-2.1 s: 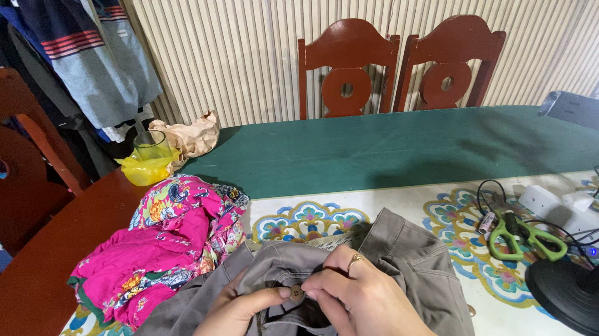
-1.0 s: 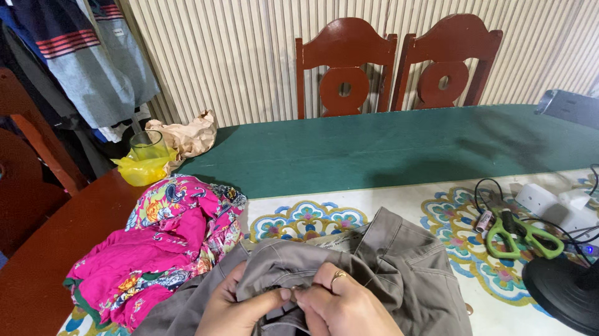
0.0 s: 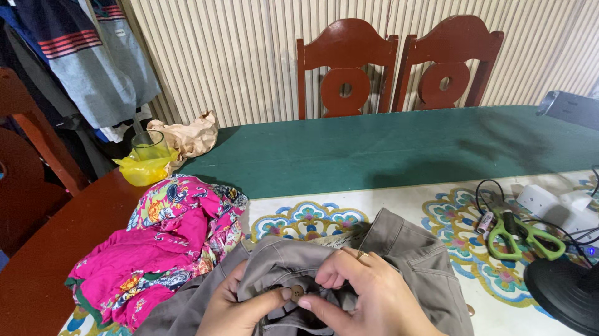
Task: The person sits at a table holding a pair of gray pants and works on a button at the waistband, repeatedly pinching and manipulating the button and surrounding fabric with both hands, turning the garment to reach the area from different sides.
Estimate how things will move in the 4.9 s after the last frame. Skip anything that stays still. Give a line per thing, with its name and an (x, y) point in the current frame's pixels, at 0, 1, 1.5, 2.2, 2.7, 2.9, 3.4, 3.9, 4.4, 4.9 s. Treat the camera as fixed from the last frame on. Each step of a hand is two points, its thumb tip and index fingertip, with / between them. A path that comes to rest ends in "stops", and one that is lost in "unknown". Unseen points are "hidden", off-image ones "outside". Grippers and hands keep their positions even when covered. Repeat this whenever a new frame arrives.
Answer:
left hand: (285, 295)/(284, 253) (299, 332)/(299, 318) (306, 331)/(299, 323) (318, 318)/(311, 322) (326, 321)/(317, 318) (325, 322)/(319, 317) (328, 327)/(321, 317) (320, 325)/(319, 315) (315, 324)/(319, 315) (320, 326)/(321, 316)
right hand: (308, 305)/(327, 283) (338, 263)/(325, 267) (327, 282)/(331, 291) (459, 185)/(453, 195) (335, 297)/(329, 292) (338, 326)/(332, 322) (376, 245)/(372, 255) (473, 184)/(462, 189) (337, 307)/(326, 300) (409, 215)/(399, 224)

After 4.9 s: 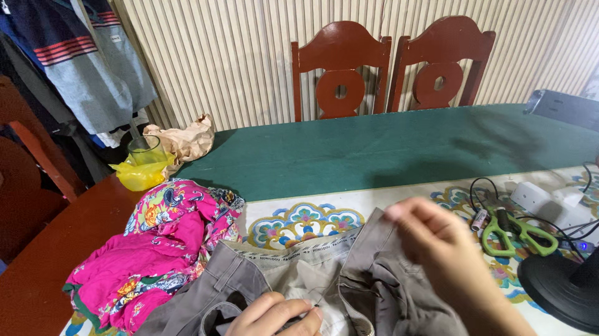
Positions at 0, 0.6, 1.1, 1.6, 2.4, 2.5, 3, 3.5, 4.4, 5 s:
left hand: (313, 325)/(313, 315) (310, 319)/(315, 313) (307, 326)/(316, 317) (311, 322)/(318, 317) (310, 323)/(318, 324) (309, 325)/(317, 324) (316, 331)/(321, 324) (282, 312)/(279, 284) (287, 296)/(290, 268) (282, 296)/(287, 266)
right hand: (399, 214)/(389, 223) (323, 299)/(315, 284) (333, 271)/(333, 272) (342, 294)/(339, 286) (348, 316)/(333, 308) (347, 318)/(332, 307) (344, 321)/(333, 312) (364, 251)/(354, 220) (303, 314)/(304, 305) (327, 271)/(326, 271)

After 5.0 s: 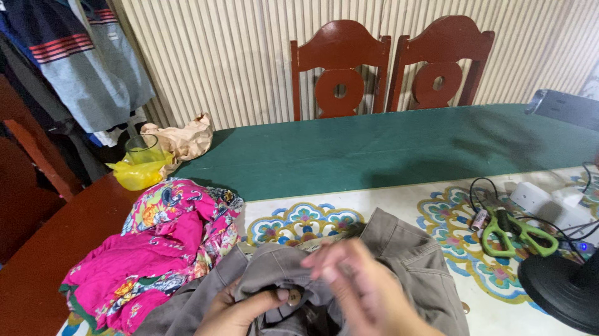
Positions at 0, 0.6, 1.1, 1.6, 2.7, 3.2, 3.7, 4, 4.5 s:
right hand: (326, 272)/(324, 271) (428, 202)/(423, 177) (305, 317)/(306, 281) (324, 280)/(324, 276) (303, 313)/(304, 293) (346, 265)/(343, 260) (388, 226)/(387, 221) (304, 304)/(298, 275) (299, 313)/(293, 288)

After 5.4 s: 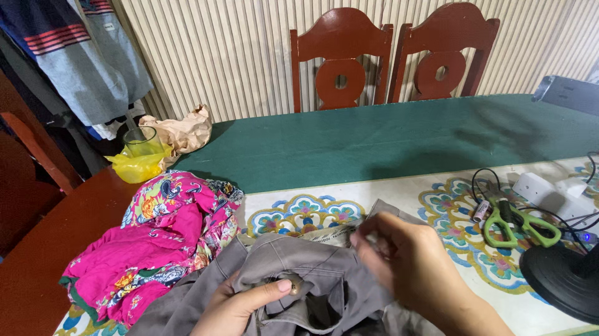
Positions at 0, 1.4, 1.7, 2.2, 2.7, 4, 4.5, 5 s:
left hand: (285, 282)/(284, 262) (282, 285)/(278, 257) (279, 290)/(278, 253) stops
right hand: (355, 244)/(364, 241) (338, 276)/(335, 257) (333, 275)/(319, 242) (319, 292)/(317, 284) (313, 296)/(313, 288) (312, 305)/(313, 297) (304, 309)/(309, 279) (317, 299)/(319, 279)

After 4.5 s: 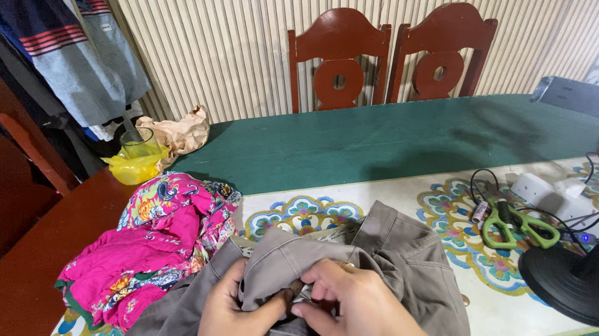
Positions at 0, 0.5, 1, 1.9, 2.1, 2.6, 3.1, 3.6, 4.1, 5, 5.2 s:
left hand: (286, 297)/(279, 264) (283, 295)/(278, 260) (288, 300)/(281, 259) (290, 322)/(289, 308) (294, 322)/(290, 316) (295, 321)/(292, 318) (298, 323)/(296, 322) (299, 321)/(297, 321) (299, 321)/(300, 319) (299, 323)/(296, 321) (299, 323)/(297, 323)
right hand: (304, 312)/(309, 281) (317, 302)/(319, 282) (316, 283)/(327, 259) (363, 240)/(345, 266) (365, 241)/(348, 286) (315, 295)/(319, 293) (359, 236)/(352, 242) (437, 183)/(431, 194) (328, 305)/(327, 304) (464, 175)/(456, 186) (389, 218)/(380, 197)

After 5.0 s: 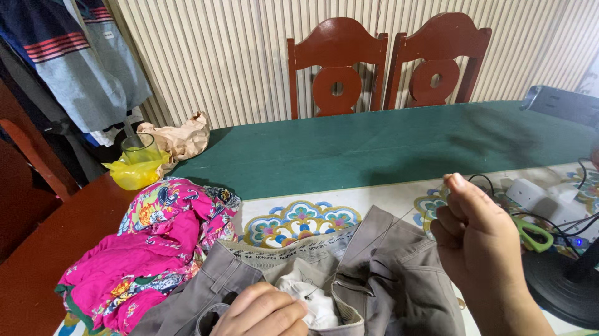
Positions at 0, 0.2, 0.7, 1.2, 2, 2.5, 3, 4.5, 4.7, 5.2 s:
left hand: (297, 324)/(294, 322) (297, 324)/(295, 324) (297, 324)/(297, 322) (300, 322)/(301, 322) (300, 329)/(298, 320) (286, 311)/(284, 290) (280, 298)/(289, 276) (276, 294)/(283, 273) (286, 311)/(289, 274) (295, 332)/(295, 320)
right hand: (457, 178)/(450, 189) (385, 220)/(376, 199) (335, 274)/(340, 291) (440, 200)/(441, 214) (323, 297)/(333, 310) (333, 279)/(321, 265) (313, 289)/(317, 280) (310, 325)/(299, 299) (344, 250)/(331, 242) (327, 305)/(312, 283)

